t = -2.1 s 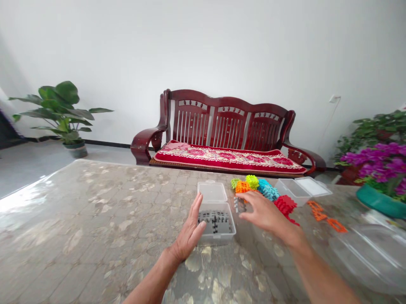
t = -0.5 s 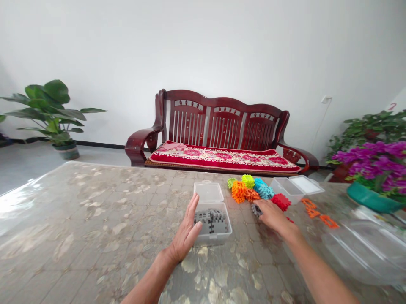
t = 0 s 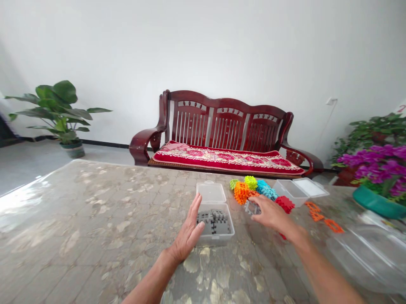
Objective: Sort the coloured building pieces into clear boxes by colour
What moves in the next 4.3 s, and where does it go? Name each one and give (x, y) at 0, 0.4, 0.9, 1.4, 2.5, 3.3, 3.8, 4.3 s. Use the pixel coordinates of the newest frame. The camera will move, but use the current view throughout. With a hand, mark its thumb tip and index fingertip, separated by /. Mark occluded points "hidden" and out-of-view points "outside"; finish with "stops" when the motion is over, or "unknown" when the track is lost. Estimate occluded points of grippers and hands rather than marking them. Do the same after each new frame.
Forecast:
grey building piece: (252, 208) (222, 222) (222, 227) (222, 227) hidden hidden hidden hidden
grey building piece: hidden (263, 213) (260, 213) (258, 213) (208, 225) stops
right hand: (256, 216)/(247, 201) (229, 226)/(216, 216) (247, 207)/(237, 201) (265, 218)/(257, 209) (214, 224)/(205, 222) (227, 214)/(218, 212) (217, 222)/(217, 226) (211, 220)/(214, 218)

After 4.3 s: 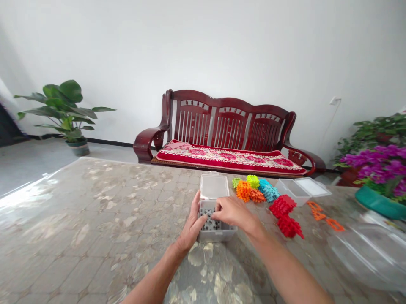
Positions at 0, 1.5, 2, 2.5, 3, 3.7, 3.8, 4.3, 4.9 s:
small clear hinged box: (216, 220) (218, 224) (218, 225) (216, 226) (215, 227) (216, 198) (217, 187) (217, 174) (218, 174)
left hand: (206, 214)/(199, 192) (198, 204)/(202, 195) (204, 212)/(207, 210) (204, 213)/(216, 206) (204, 213)/(216, 209) (210, 204)/(217, 194) (211, 192)/(217, 184) (212, 178)/(217, 171) (210, 188)/(207, 172)
right hand: (214, 216)/(218, 215) (246, 213)/(238, 208) (236, 211)/(233, 197) (219, 237)/(217, 204) (218, 234)/(217, 205) (238, 234)/(232, 221) (238, 235)/(231, 224) (238, 236)/(230, 226) (238, 235)/(230, 228)

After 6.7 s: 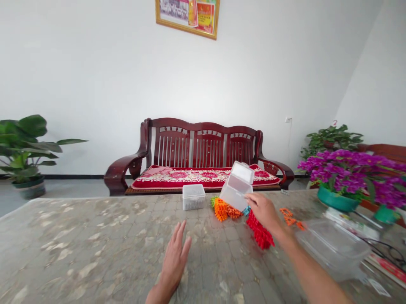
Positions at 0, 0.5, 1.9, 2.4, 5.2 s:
clear hinged box with white label: (236, 191) (198, 238) (202, 235) stops
red square building piece: hidden hidden (257, 212) (254, 207) (198, 242)
left hand: (186, 238)/(184, 224) (189, 234)/(188, 215) (189, 234)/(193, 216) stops
right hand: (248, 201)/(242, 199) (214, 248)/(207, 251) (257, 215)/(260, 203) (249, 211)/(251, 198) (257, 221)/(274, 211)

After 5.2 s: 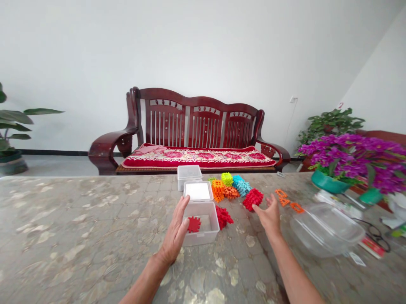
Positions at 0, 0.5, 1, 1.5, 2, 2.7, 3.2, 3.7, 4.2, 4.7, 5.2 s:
tall stack of red building pieces: (253, 200) (252, 199) (239, 210) (228, 213) stops
red square frame piece: hidden hidden hidden (237, 201) (237, 203) (207, 221) (204, 227) stops
red square frame piece: hidden hidden hidden hidden hidden hidden (239, 204) (226, 204) (194, 224) stops
red lattice building piece: hidden hidden hidden hidden hidden hidden hidden hidden hidden (238, 204) (213, 207)
right hand: (254, 202)/(271, 194) (245, 205)/(259, 194) (233, 219)/(242, 200) (241, 208)/(243, 193) (237, 203)/(239, 190) (213, 225)/(203, 201) (240, 209)/(238, 194) (227, 211)/(222, 191) (215, 208)/(208, 196) (241, 211)/(239, 194) (219, 216)/(211, 196)

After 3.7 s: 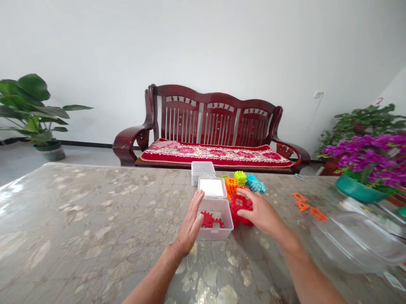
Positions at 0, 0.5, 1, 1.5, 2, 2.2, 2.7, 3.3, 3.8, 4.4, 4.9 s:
red square frame piece: (240, 203) (208, 219) (208, 219) (208, 219) hidden hidden hidden hidden hidden hidden hidden
red lattice building piece: hidden hidden (253, 204) (228, 205) (216, 220) (216, 220) (216, 220) hidden hidden hidden hidden
red building piece: hidden hidden hidden hidden hidden (252, 206) (239, 204) (216, 219) (216, 219) hidden hidden
red square frame piece: hidden hidden hidden hidden hidden hidden hidden hidden (252, 208) (221, 208) (216, 218)
right hand: (242, 211)/(236, 190) (228, 206)/(222, 193) (256, 211)/(253, 194) (233, 214)/(225, 194) (246, 208)/(242, 195) (253, 211)/(252, 197) (240, 211)/(237, 192) (222, 210)/(215, 198) (253, 212)/(251, 198) (226, 217)/(217, 198) (242, 203)/(234, 193)

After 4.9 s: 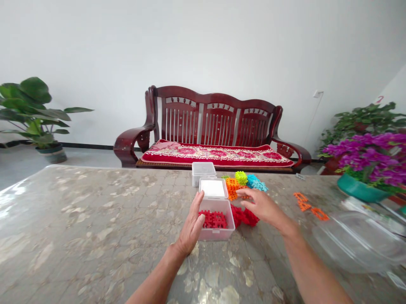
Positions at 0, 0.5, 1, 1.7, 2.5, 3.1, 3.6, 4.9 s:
red square building piece: hidden (253, 209) (222, 212) (219, 218) (219, 218) hidden hidden hidden
red square frame piece: hidden hidden hidden hidden (250, 211) (250, 212) (218, 210) (217, 217)
right hand: (243, 203)/(235, 194) (257, 215)/(251, 202) (227, 218)/(218, 205) (253, 215)/(249, 202) (255, 206)/(250, 194) (259, 220)/(243, 205) (221, 220)/(213, 207) (257, 213)/(252, 202)

